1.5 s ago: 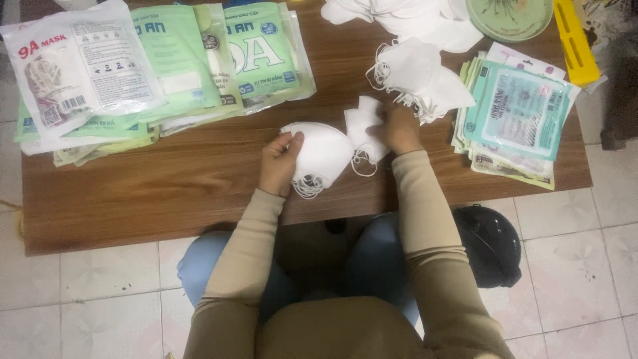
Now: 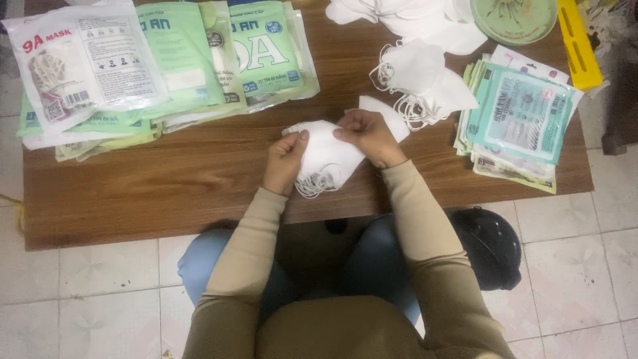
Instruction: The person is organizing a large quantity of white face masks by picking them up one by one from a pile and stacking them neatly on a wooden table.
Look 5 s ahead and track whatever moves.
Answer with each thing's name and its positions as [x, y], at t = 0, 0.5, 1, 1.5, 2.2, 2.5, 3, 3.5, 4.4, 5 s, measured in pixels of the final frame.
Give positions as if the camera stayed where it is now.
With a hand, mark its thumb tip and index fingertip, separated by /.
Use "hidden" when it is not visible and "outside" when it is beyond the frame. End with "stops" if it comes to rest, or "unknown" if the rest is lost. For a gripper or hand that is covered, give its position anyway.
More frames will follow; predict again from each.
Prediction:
white face mask: [385, 116] [385, 116] [366, 124] [371, 108] [337, 148] [333, 150] hidden hidden hidden hidden
white face mask: hidden hidden hidden hidden [386, 116] [386, 116] [373, 125] [376, 113] [333, 157] hidden
right hand: [335, 134]/[340, 126] [372, 108]/[375, 104] [371, 123]/[384, 111] [387, 99]/[392, 94] [342, 135]/[345, 127] [335, 137]/[340, 130] [379, 123]/[385, 103] [386, 102]/[389, 96] [331, 139]/[334, 132] [409, 75]/[456, 57]

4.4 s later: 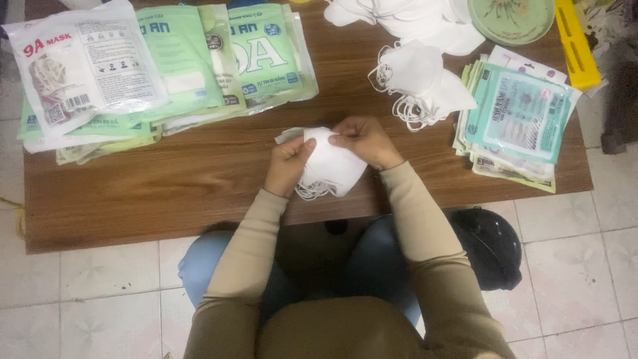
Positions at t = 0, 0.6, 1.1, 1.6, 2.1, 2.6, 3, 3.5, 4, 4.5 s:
small bunch of white face masks: [410, 69] [412, 68] [410, 63] [395, 120] [390, 115] stops
white face mask: hidden hidden hidden hidden [385, 112] [363, 135] [329, 152] hidden hidden hidden
left hand: [311, 140]/[315, 139] [300, 138]/[304, 132] stops
right hand: [331, 140]/[334, 133] [409, 76]/[455, 59] [414, 79]/[436, 53] [402, 119]/[405, 104] [391, 120]/[398, 104] [375, 116]/[379, 106] [337, 133]/[344, 127] [367, 114]/[366, 109] [396, 121]/[407, 103] [408, 110]/[412, 102]

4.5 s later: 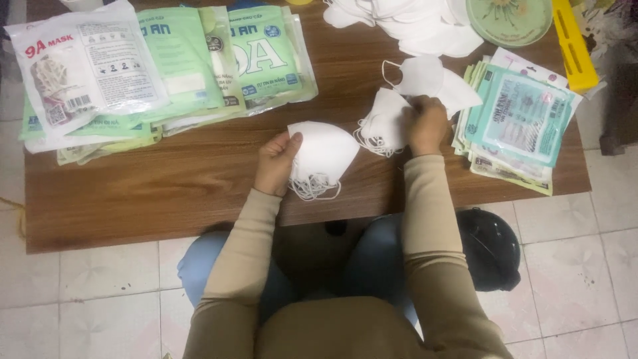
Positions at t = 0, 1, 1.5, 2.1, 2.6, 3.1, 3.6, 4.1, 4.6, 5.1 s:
white face mask: [389, 118] [334, 149] [329, 154] [326, 153] hidden hidden hidden hidden hidden hidden
white face mask: hidden hidden hidden hidden [388, 118] [381, 113] [323, 159] hidden hidden hidden
left hand: [297, 135]/[301, 134] [300, 137]/[304, 134] [303, 138]/[307, 138] [315, 147]/[314, 131] [309, 150]/[311, 136] [304, 149]/[307, 136] [308, 140]/[305, 139] [306, 143]/[302, 141] [299, 136]/[298, 134] [288, 129]/[294, 125]
right hand: [407, 111]/[411, 103] [350, 125]/[349, 124] [341, 130]/[341, 130] [334, 137]/[339, 131] [392, 124]/[407, 110] [396, 105]/[398, 100] [324, 142]/[327, 135] [394, 125]/[405, 106] [402, 120]/[405, 107] [401, 117]/[404, 111]

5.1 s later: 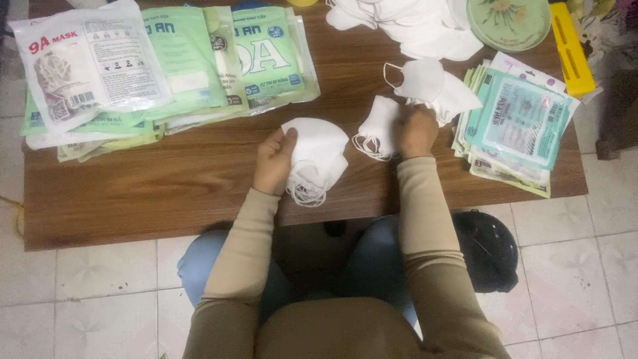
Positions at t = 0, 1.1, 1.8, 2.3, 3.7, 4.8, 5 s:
white face mask: [383, 123] [340, 141] hidden hidden hidden hidden hidden
white face mask: hidden hidden hidden [381, 123] [333, 144] hidden hidden
left hand: [290, 129]/[296, 126] [304, 115]/[309, 115] [308, 122]/[313, 120] [276, 108]/[286, 108] [315, 124]/[319, 122] [292, 115]/[297, 113] [293, 115]/[298, 114]
right hand: [401, 119]/[404, 113] [363, 122]/[365, 115] [369, 114]/[369, 109] [389, 127]/[398, 110] [342, 129]/[346, 121] [393, 129]/[400, 116] [392, 129]/[400, 115]

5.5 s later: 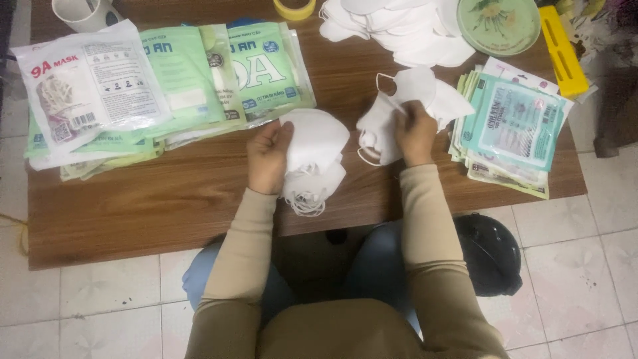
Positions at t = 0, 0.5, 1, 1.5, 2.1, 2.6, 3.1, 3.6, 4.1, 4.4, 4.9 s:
white face mask: [382, 122] [335, 149] [334, 156] hidden hidden hidden hidden hidden hidden hidden hidden
white face mask: [384, 147] [384, 147] [384, 147] [384, 133] [383, 116] [340, 149] [341, 151] hidden hidden hidden hidden
white face mask: [415, 86] [415, 86] [415, 86] [415, 86] [415, 86] [415, 86] [415, 86] [419, 83] [404, 85] [386, 96] [330, 147]
left hand: [285, 124]/[291, 121] [308, 132]/[311, 130] [315, 138]/[316, 133] [291, 126]/[294, 120] [289, 126]/[291, 119] [305, 131]/[305, 125] [303, 130]/[307, 127] [298, 129]/[300, 124] [292, 128]/[294, 125] [284, 124]/[288, 121] [298, 128]/[299, 124]
right hand: [397, 114]/[402, 108] [347, 136]/[352, 129] [336, 140]/[342, 133] [394, 132]/[397, 117] [395, 109]/[398, 106] [344, 134]/[345, 127] [342, 135]/[343, 129] [406, 97]/[404, 92] [416, 98]/[419, 92] [409, 100]/[410, 91] [348, 125]/[347, 121]

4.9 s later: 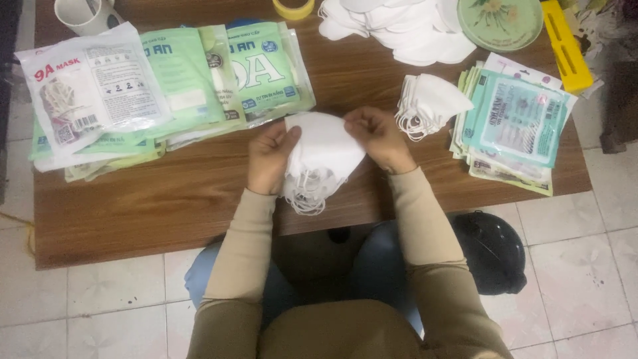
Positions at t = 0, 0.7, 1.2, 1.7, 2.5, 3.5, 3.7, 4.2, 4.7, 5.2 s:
small pile of white face masks: [433, 101] [433, 101] [435, 97] [434, 90] [416, 101] [421, 111] stops
white face mask: hidden hidden hidden hidden hidden [419, 99] [421, 96] [344, 123] [327, 159] hidden
left hand: [296, 127]/[297, 123] [312, 138]/[303, 121] [301, 136]/[299, 116] [298, 135]/[294, 115] [297, 133]/[296, 115] [304, 139]/[302, 121] [307, 144]/[306, 127] [306, 135]/[303, 133] [301, 139]/[302, 143] [296, 132]/[299, 128]
right hand: [346, 124]/[345, 120] [332, 138]/[333, 127] [401, 113]/[429, 95] [427, 107]/[436, 96] [457, 92]/[448, 87] [440, 91]/[445, 80] [438, 87]/[448, 83] [354, 117]/[363, 107] [403, 95]/[407, 97] [427, 106]/[445, 91]

